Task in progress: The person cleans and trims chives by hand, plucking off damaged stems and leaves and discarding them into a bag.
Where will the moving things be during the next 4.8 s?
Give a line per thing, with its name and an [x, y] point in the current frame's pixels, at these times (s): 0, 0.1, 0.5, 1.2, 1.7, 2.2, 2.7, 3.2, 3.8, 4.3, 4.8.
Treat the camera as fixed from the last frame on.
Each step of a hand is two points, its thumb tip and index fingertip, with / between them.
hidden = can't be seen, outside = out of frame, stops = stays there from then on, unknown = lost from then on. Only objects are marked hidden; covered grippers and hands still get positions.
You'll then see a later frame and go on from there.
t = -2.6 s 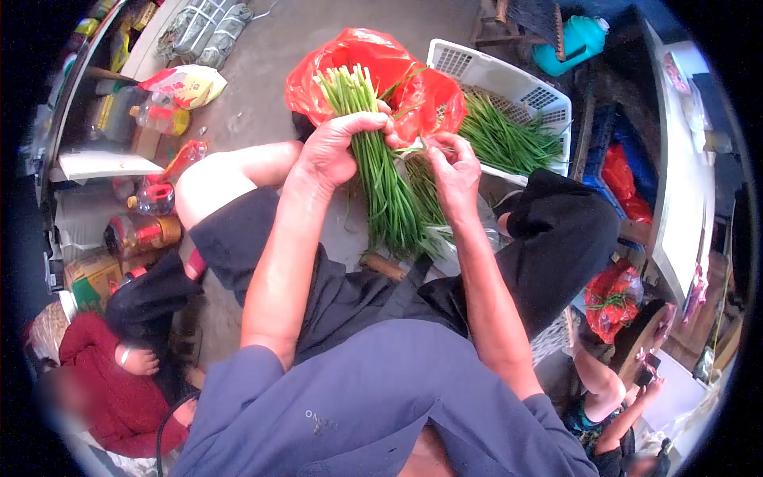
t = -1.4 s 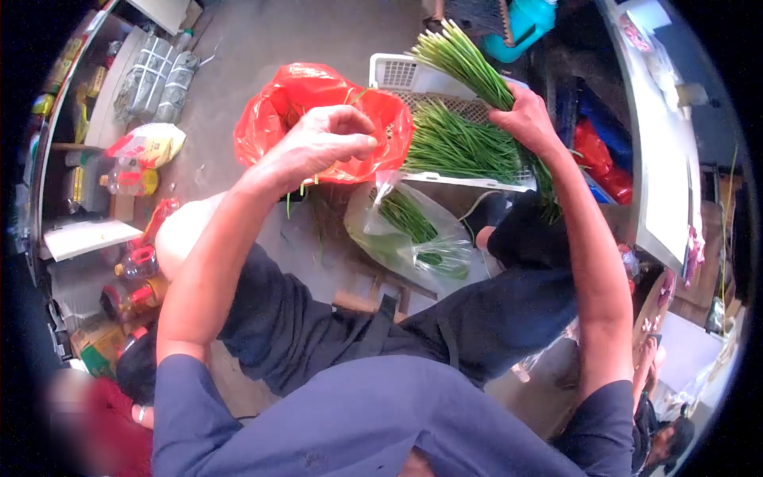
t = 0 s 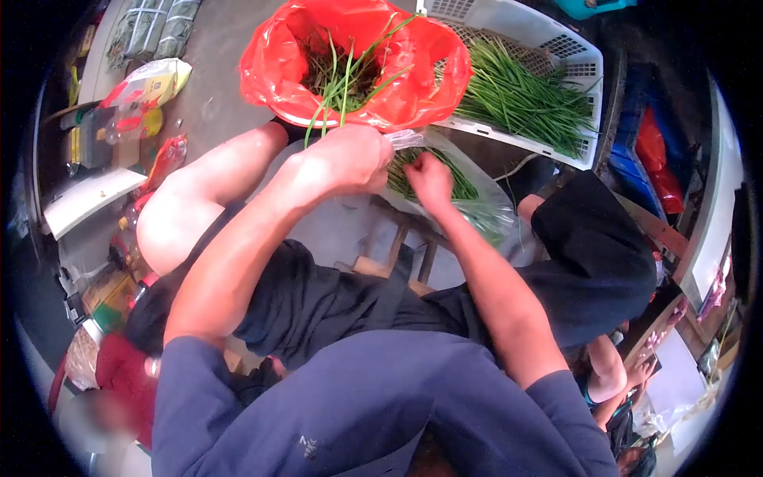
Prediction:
clear plastic bag of chives: [455, 191] [454, 192] [456, 206] [442, 289] stops
green chive stalk: hidden hidden hidden [429, 185] [430, 216] [429, 225] [420, 207] [417, 203] [425, 220] [418, 229] [418, 190]
left hand: [374, 168]/[366, 166] [374, 161]/[369, 157] [376, 158]/[371, 151] [433, 198]/[422, 201] [441, 222]/[429, 221] [441, 220]/[427, 226] [437, 207]/[432, 203] [433, 192]/[426, 190] [450, 222]/[431, 222] [447, 221]/[440, 227] [438, 175]/[423, 176]
right hand: [406, 167]/[417, 167] [410, 160]/[422, 158] [407, 162]/[416, 165] [419, 210]/[418, 213] [471, 188]/[453, 187] [459, 184]/[449, 203] [462, 181]/[446, 189] [438, 196]/[436, 186] [457, 177]/[453, 195] [483, 167]/[460, 194] [441, 182]/[437, 194]

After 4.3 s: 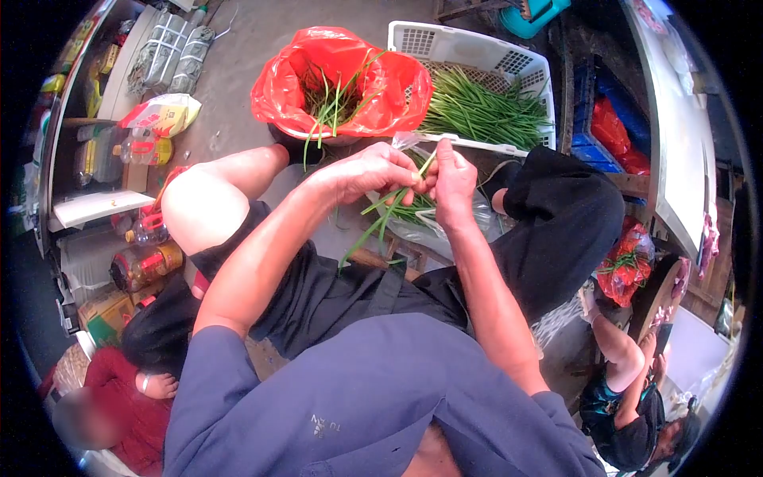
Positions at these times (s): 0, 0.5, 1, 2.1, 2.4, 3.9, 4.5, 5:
green chive stalk: [399, 197] [395, 164] [392, 163] [401, 167] [398, 176] [390, 183] [385, 191] [383, 190]
left hand: [421, 181]/[417, 190] [409, 148]/[398, 152] [402, 164]/[394, 162] [408, 171]/[404, 172] [407, 172]/[405, 175] [404, 175]/[400, 184] stops
right hand: [444, 140]/[430, 169] [412, 154]/[411, 169] [417, 161]/[419, 168] [416, 152]/[412, 151] [416, 153]/[409, 157] [411, 154]/[415, 165] [416, 153]/[413, 166] [417, 145]/[412, 157]

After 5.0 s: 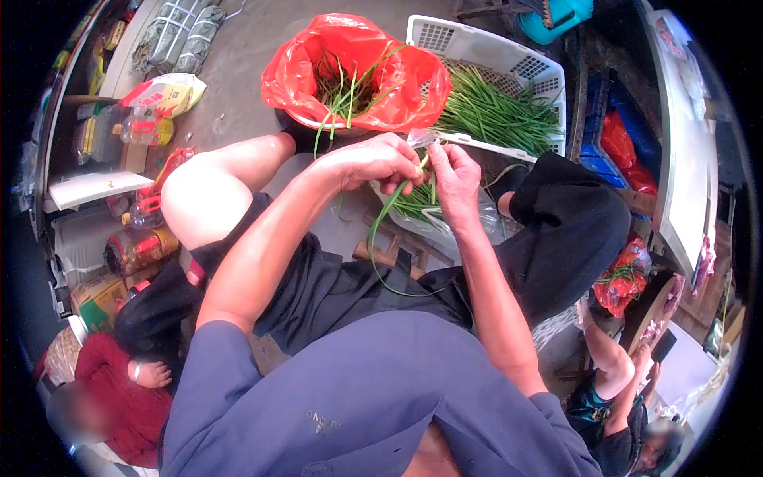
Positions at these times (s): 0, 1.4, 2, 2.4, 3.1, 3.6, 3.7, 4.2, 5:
clear plastic bag of chives: [429, 212] [429, 212] [429, 212] [429, 212] [429, 212] [428, 181] stops
green chive stalk: [398, 188] [367, 175] [331, 80] [407, 152] [342, 163] stops
left hand: [419, 175]/[415, 184] [402, 120]/[406, 133] [345, 76]/[345, 81] [409, 160]/[415, 163] [360, 171]/[359, 169] [366, 164]/[366, 163] [368, 163]/[368, 162] [370, 162]/[372, 162] [372, 161]/[376, 159]
right hand: [435, 145]/[429, 157] [417, 119]/[416, 122] [407, 156]/[405, 160] [432, 163]/[430, 163] [406, 195]/[403, 195] [381, 187]/[384, 174] [383, 187]/[385, 172] [384, 188]/[385, 178] [385, 187]/[384, 180]

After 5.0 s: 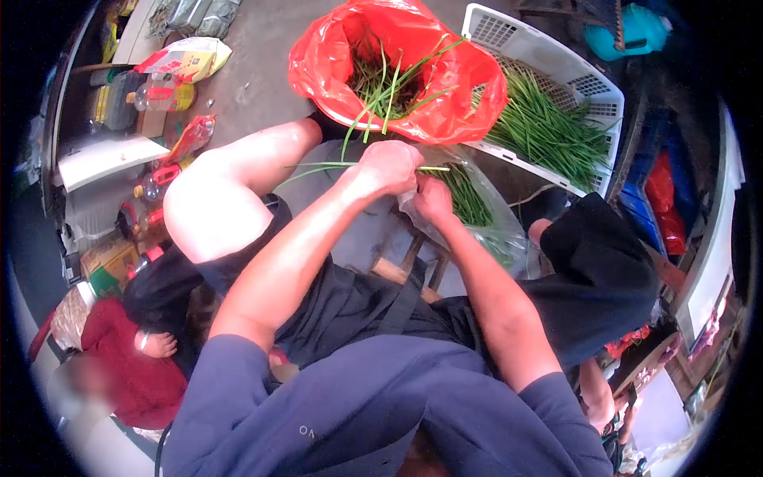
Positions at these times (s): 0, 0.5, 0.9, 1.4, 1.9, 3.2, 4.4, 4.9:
clear plastic bag of chives: [463, 205] [457, 224] stops
green chive stalk: [370, 166] [416, 161] [425, 191] [420, 186] [427, 180] stops
left hand: [407, 172]/[411, 169] [434, 167]/[437, 165] [465, 198]/[466, 197] [464, 186]/[459, 183] [467, 189]/[461, 185] [465, 205]/[458, 200] [464, 188]/[456, 189] [465, 183]/[459, 190]
right hand: [415, 191]/[415, 182] [456, 186]/[459, 185] [493, 172]/[482, 171] [499, 170]/[485, 167] [477, 171]/[479, 184] [514, 159]/[482, 172] [520, 161]/[508, 162] [478, 164]/[469, 166]

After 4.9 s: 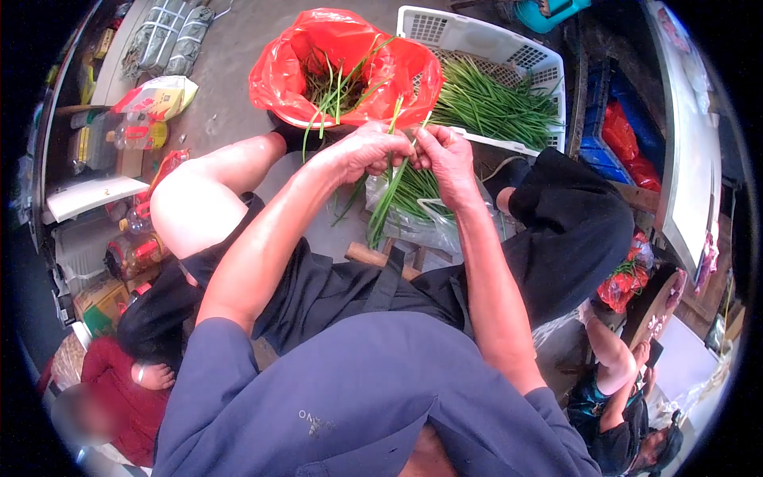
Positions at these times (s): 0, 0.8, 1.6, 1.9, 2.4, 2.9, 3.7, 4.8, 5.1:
green chive stalk: [377, 153] [378, 155] [283, 96] [279, 90] [329, 75] [365, 81] [372, 83] [369, 173] [371, 176]
green chive stalk: [399, 173] [396, 179] [314, 124] [311, 113] hidden hidden hidden hidden hidden
left hand: [411, 149]/[407, 157] [407, 154]/[409, 161] [308, 85]/[324, 102] [306, 72]/[324, 86] [353, 57]/[355, 87] [393, 90]/[389, 109] [393, 89]/[392, 103] [422, 183]/[419, 178] [421, 171]/[414, 167]
right hand: [420, 131]/[413, 136] [428, 128]/[420, 136] [372, 76]/[380, 73] [412, 163]/[423, 176] [389, 185]/[394, 172] [388, 175]/[388, 167] [400, 166]/[399, 167] [441, 131]/[438, 141] [447, 121]/[438, 138]

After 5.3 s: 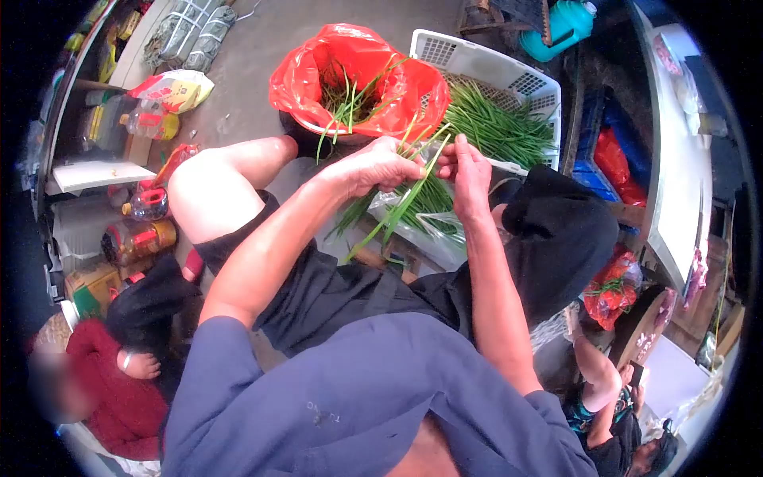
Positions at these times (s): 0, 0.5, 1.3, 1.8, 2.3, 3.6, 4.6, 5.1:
green chive stalk: [412, 193] [415, 189] [388, 206] [383, 207] [383, 198] hidden hidden hidden
left hand: [425, 174]/[420, 171] [428, 175]/[420, 177] [420, 168]/[418, 174] [421, 173]/[420, 183] [420, 159]/[419, 169] [392, 166]/[393, 167] [405, 172]/[406, 169] [402, 158]/[404, 155]
right hand: [460, 135]/[443, 147] [433, 145]/[430, 160] [433, 141]/[425, 159] [451, 139]/[440, 155] [443, 136]/[429, 149] [399, 172]/[406, 169] [401, 174]/[405, 172] [413, 172]/[418, 168]

